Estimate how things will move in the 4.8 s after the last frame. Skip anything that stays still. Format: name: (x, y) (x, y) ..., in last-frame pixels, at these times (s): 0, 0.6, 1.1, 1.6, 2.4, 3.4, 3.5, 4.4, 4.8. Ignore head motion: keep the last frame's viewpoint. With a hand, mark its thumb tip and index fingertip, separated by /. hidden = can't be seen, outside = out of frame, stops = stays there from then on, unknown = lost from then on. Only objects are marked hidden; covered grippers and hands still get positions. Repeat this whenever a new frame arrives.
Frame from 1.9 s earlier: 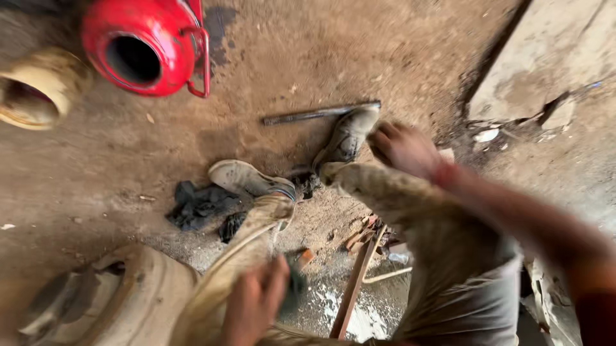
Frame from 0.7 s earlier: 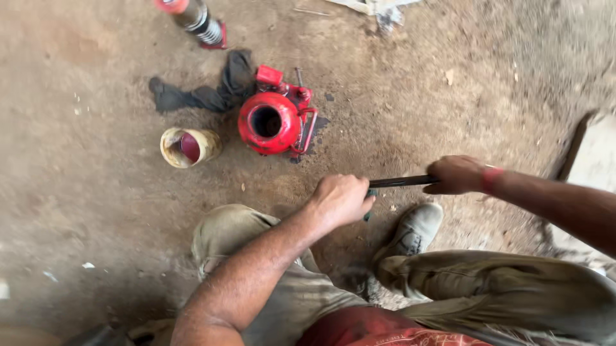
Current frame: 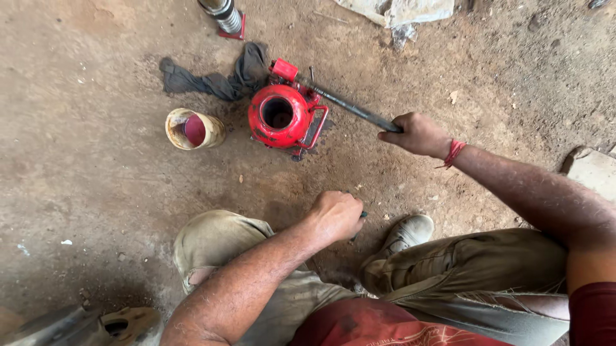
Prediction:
dark metal rod: (346, 105) (302, 85) (321, 116) (315, 119) (315, 119) (321, 116) (324, 118) (312, 103) (323, 112)
dark green rag: (362, 216) (361, 214) (332, 184) hidden hidden hidden hidden (307, 168) (310, 165)
left hand: (360, 222)/(346, 216) (362, 218)/(347, 214) (329, 184)/(316, 181) (309, 176)/(309, 166) (304, 182)/(300, 172) (308, 165)/(310, 149) stops
right hand: (382, 139)/(396, 141) (322, 114)/(332, 120) (323, 160)/(324, 162) (334, 135)/(332, 112) (337, 148)/(340, 143) (320, 177)/(321, 183) (320, 178)/(322, 182) (318, 157)/(317, 168) (320, 176)/(321, 177)

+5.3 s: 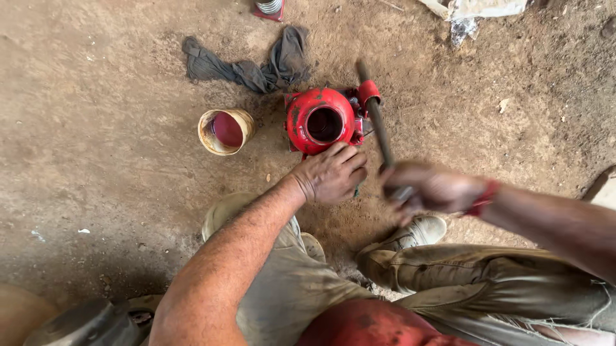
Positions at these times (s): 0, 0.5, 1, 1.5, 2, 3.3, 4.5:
dark metal rod: (378, 125) (382, 120) (379, 121) (380, 116) (381, 119) (367, 117) (369, 105)
right hand: (392, 178)/(388, 187) (394, 183)/(387, 183) (389, 195)/(385, 197) (381, 192)/(376, 198) (395, 174)/(389, 190) (363, 197)/(366, 197) (370, 187)/(368, 187)

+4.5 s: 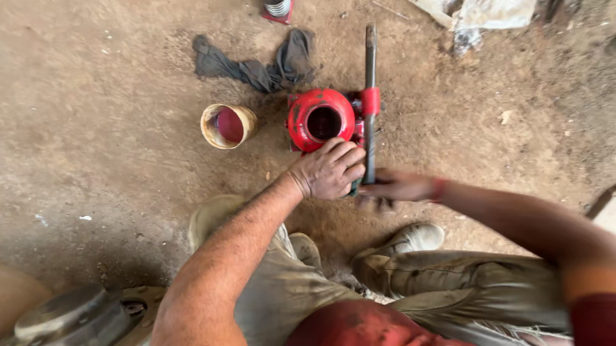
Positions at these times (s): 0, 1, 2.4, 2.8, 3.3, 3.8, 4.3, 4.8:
dark metal rod: (370, 108) (372, 119) (387, 113) (380, 121) (387, 109) (382, 107) (381, 111) (375, 105)
right hand: (366, 189)/(365, 190) (369, 195)/(364, 190) (396, 174)/(392, 175) (388, 176)/(383, 182) (392, 154)/(389, 171) (387, 157)/(391, 162) (383, 163)/(383, 170) (364, 186)/(368, 196)

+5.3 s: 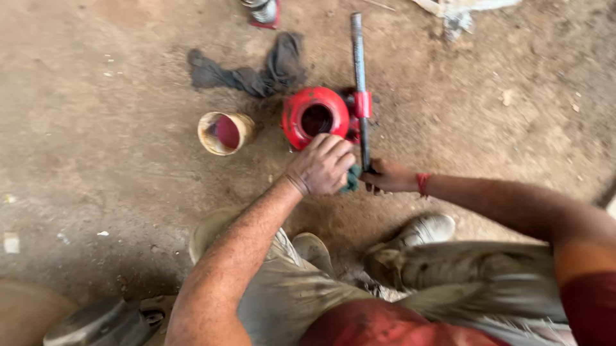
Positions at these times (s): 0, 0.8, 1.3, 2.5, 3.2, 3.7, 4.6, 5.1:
right hand: (362, 179)/(367, 186) (363, 178)/(365, 184) (371, 181)/(368, 188) (357, 189)/(363, 196) (389, 142)/(397, 153) (367, 170)/(379, 183) (366, 170)/(377, 185) (364, 176)/(377, 190)

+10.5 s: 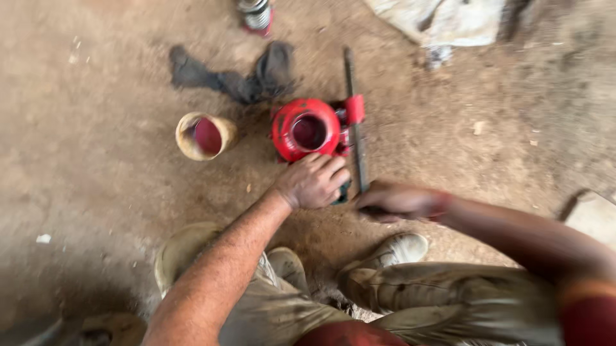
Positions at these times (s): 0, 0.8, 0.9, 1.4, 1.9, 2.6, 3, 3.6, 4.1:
dark metal rod: (356, 123) (355, 114) (358, 112) (356, 117) (356, 117) (345, 122) (344, 101) (352, 118) (343, 125)
right hand: (357, 195)/(367, 209) (356, 174)/(371, 194) (375, 150)/(390, 177) (366, 167)/(374, 190) (367, 172)/(377, 189) (348, 201)/(361, 213) (343, 188)/(357, 200) (349, 196)/(361, 211) (338, 203)/(347, 213)

